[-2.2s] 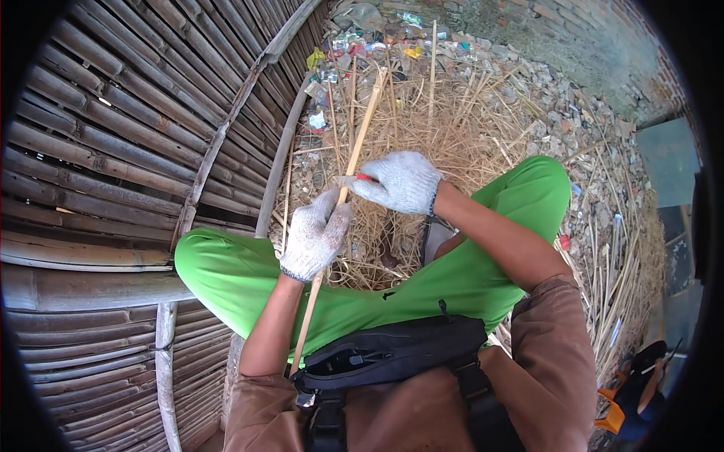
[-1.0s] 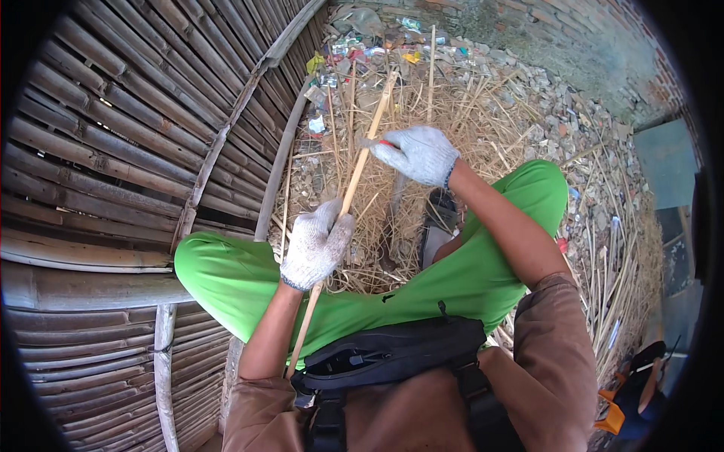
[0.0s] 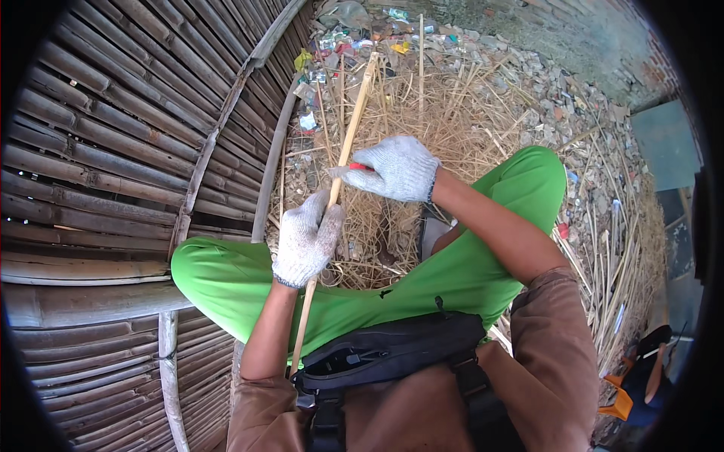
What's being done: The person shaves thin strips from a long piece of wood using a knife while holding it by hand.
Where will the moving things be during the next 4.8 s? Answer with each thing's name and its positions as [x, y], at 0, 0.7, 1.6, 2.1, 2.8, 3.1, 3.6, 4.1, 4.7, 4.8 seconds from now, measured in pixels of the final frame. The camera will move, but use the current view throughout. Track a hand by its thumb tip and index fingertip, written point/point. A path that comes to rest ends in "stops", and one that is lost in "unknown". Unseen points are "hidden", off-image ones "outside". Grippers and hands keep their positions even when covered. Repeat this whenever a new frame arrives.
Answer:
long pale bamboo strip: [335, 194] [323, 187] [328, 187] [336, 197] [337, 202] [338, 199] [348, 205] [338, 196] stops
red-handled utility knife: [355, 167] [340, 129] [352, 162] [378, 118] [361, 175] [363, 166] [402, 91] [359, 172] [367, 167] [367, 162]
left hand: [338, 209]/[335, 203] [327, 209]/[330, 195] [330, 199]/[331, 187] [338, 210]/[342, 209] [337, 211]/[340, 200] [339, 211]/[339, 199] [342, 217]/[350, 206] [335, 211]/[340, 201] stops
right hand: [347, 180]/[367, 172] [355, 157]/[375, 129] [342, 172]/[365, 169] [363, 124]/[394, 133] [350, 184]/[374, 182] [351, 177]/[377, 173] [389, 98]/[411, 108] [349, 182]/[371, 178] [356, 178]/[380, 173] [356, 174]/[379, 169]

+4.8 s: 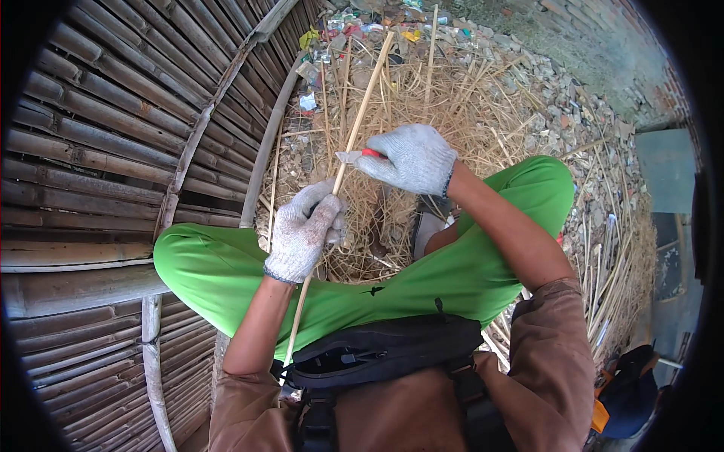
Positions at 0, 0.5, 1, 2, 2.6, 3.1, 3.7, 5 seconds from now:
long pale bamboo strip: [337, 188] [346, 191] [338, 186] [351, 193] [342, 190] [339, 180] [333, 181] [340, 186]
red-handled utility knife: [369, 153] [413, 78] [362, 167] [421, 84] [390, 116] [367, 166] [365, 165] [381, 115]
left hand: [335, 201]/[338, 188] [339, 210]/[342, 197] [333, 202]/[341, 194] [341, 217]/[350, 209] [332, 213]/[342, 208] [329, 206]/[339, 197] [337, 203]/[345, 205] [338, 204]/[355, 217]
right hand: [357, 165]/[381, 160] [398, 84]/[422, 94] [351, 174]/[379, 174] [404, 93]/[428, 114] [376, 126]/[401, 138] [358, 171]/[383, 174] [354, 177]/[376, 176] [367, 124]/[392, 134]

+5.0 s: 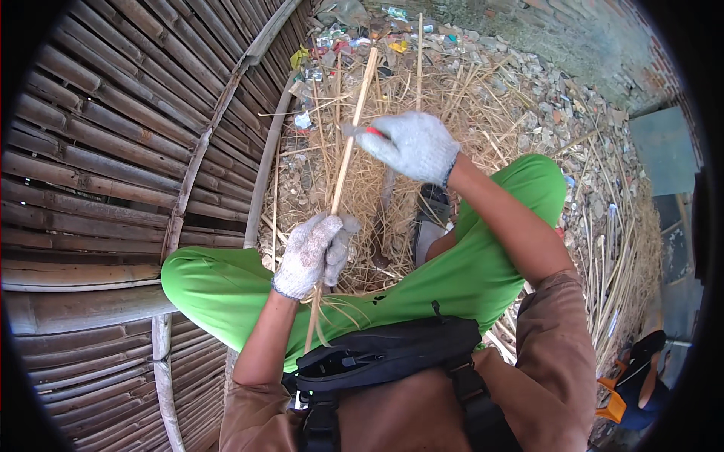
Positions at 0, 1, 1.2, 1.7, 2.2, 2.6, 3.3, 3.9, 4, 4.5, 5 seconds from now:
long pale bamboo strip: [336, 201] [331, 202] [329, 200] [332, 203] [334, 203] [346, 212] [334, 204] [327, 204] [336, 206] [330, 204] [328, 207]
red-handled utility knife: [371, 130] [392, 95] [380, 107] [365, 138] [355, 166] [405, 74] [372, 121] [350, 171] [374, 123] [356, 163] [351, 176]
left hand: [335, 218]/[353, 230] [328, 223]/[350, 220] [325, 218]/[344, 216] [328, 220]/[346, 227] [330, 217]/[346, 224] [340, 230]/[354, 232] [331, 220]/[346, 223] [323, 216]/[337, 218] [326, 224]/[344, 227] stops
right hand: [357, 140]/[383, 147] [384, 98]/[401, 103] [370, 113]/[384, 120] [357, 148]/[383, 150] [345, 181]/[369, 175] [388, 89]/[411, 102] [363, 134]/[388, 136] [345, 179]/[369, 177] [360, 142]/[384, 147] [346, 176]/[370, 173] [345, 184]/[371, 180]

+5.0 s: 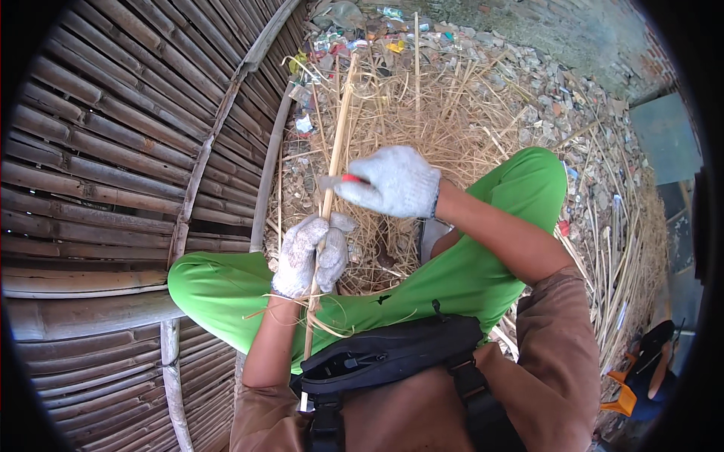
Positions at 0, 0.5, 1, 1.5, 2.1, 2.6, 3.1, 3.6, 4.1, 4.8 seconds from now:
long pale bamboo strip: [327, 209] [334, 208] [337, 211] [347, 193] [331, 192] [334, 213] [331, 216] [332, 214] [333, 212] [326, 216]
red-handled utility knife: [348, 177] [372, 117] [388, 105] [379, 126] [349, 122] [365, 115] [372, 135] [360, 166] [362, 138] [368, 142]
left hand: [322, 220]/[348, 227] [326, 225]/[352, 235] [332, 225]/[352, 232] [342, 204]/[341, 201] [348, 156]/[355, 157] [345, 179]/[354, 187] [339, 185]/[348, 185] [329, 181]/[343, 186] [331, 182]/[346, 185] [331, 188]/[341, 182]
right hand: [343, 185]/[369, 180] [357, 130]/[380, 136] [369, 119]/[396, 130] [350, 117]/[352, 130] [332, 125]/[346, 134] [364, 108]/[384, 108] [364, 139]/[376, 134] [352, 171]/[365, 164] [354, 154]/[365, 148] [426, 83]/[428, 89]

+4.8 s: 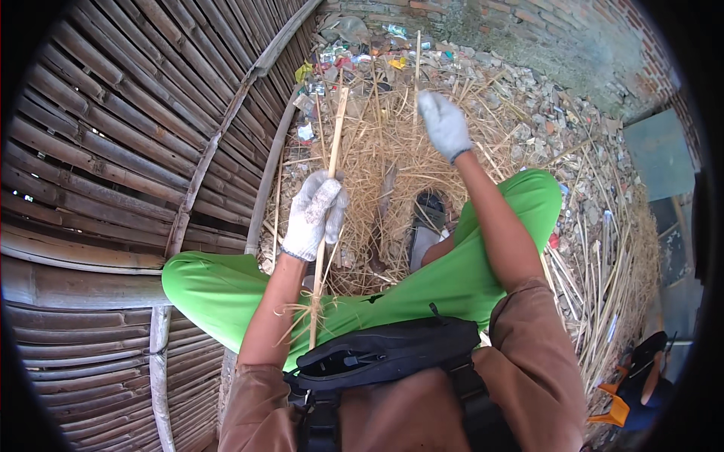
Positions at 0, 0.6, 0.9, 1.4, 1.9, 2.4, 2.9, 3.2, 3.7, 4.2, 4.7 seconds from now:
long pale bamboo strip: [327, 209] [333, 209] [335, 209] [331, 207] [330, 207] [340, 212] stops
red-handled utility knife: [370, 145] [374, 148] [367, 152] [369, 155] [368, 152] [379, 125] [369, 147] [374, 141] [383, 127] [377, 132] [372, 141]
left hand: [334, 183]/[343, 179] [333, 182]/[353, 183] [331, 181]/[351, 185] [324, 180]/[346, 183] [323, 183]/[345, 188] [339, 188]/[359, 196] [345, 189]/[356, 188] [344, 188]/[356, 193] [352, 172]/[362, 180] [348, 180]/[359, 187] [348, 179]/[359, 186]
right hand: [426, 94]/[428, 101] [366, 160]/[375, 157] [357, 162]/[370, 160] [361, 164]/[375, 161] [357, 163]/[372, 160] [371, 132]/[385, 135] [360, 156]/[375, 155] [362, 153]/[378, 151] [370, 135]/[387, 134] [367, 142]/[375, 140] [362, 151]/[373, 151]

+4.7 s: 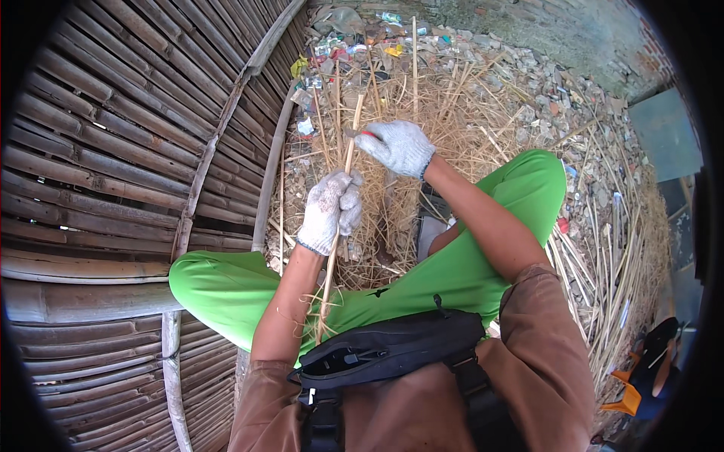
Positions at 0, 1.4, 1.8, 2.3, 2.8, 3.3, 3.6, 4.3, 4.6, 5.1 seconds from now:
long pale bamboo strip: [339, 212] [327, 216] [332, 217] [333, 216] [346, 221] [341, 221] [347, 220] [341, 222] [335, 223] [353, 224]
left hand: [344, 175]/[356, 181] [326, 186]/[346, 194] [334, 190]/[354, 201] [332, 188]/[352, 189] [347, 204]/[362, 211] [347, 194]/[354, 190] [354, 206]/[359, 205] [350, 200]/[356, 203] [340, 203]/[348, 207] [356, 211]/[358, 214]
right hand: [357, 145]/[370, 144] [356, 135]/[368, 136] [361, 127]/[381, 128] [357, 134]/[371, 136] [403, 88]/[415, 98] [353, 149]/[369, 148] [425, 78]/[437, 95] [373, 133]/[392, 138] [391, 108]/[403, 116] [410, 89]/[427, 105]

